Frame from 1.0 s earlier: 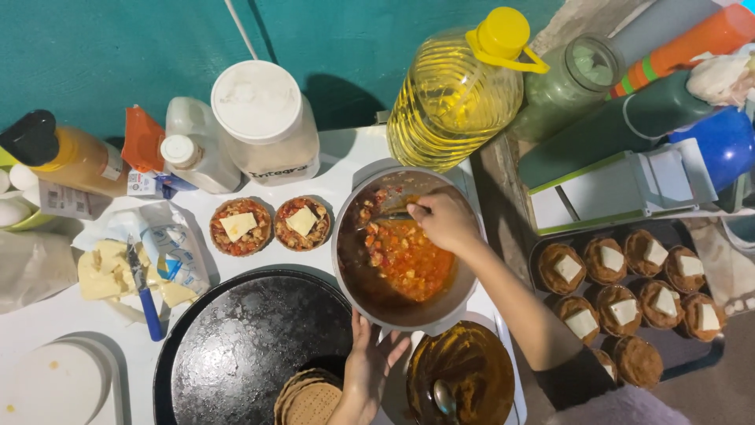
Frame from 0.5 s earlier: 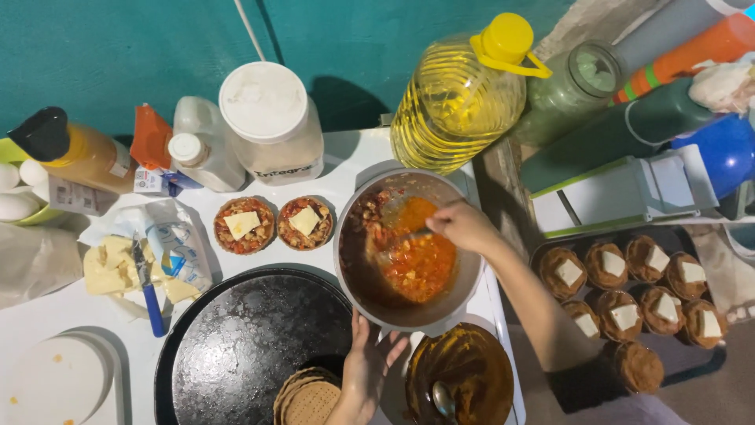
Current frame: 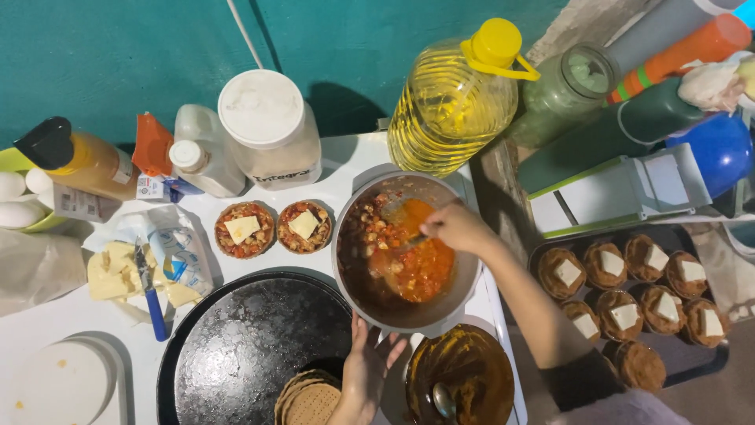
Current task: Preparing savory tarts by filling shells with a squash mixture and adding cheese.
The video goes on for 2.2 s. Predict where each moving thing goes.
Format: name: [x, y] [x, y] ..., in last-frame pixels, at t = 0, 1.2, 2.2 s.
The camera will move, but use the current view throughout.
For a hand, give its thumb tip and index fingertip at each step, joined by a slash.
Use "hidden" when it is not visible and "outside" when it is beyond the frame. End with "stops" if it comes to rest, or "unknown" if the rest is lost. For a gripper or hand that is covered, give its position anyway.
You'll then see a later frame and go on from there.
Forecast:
metal stirring spoon: [407, 246] hidden [441, 206]
right hand: [422, 231]/[428, 236] [410, 244]/[386, 227] [476, 210]/[462, 199]

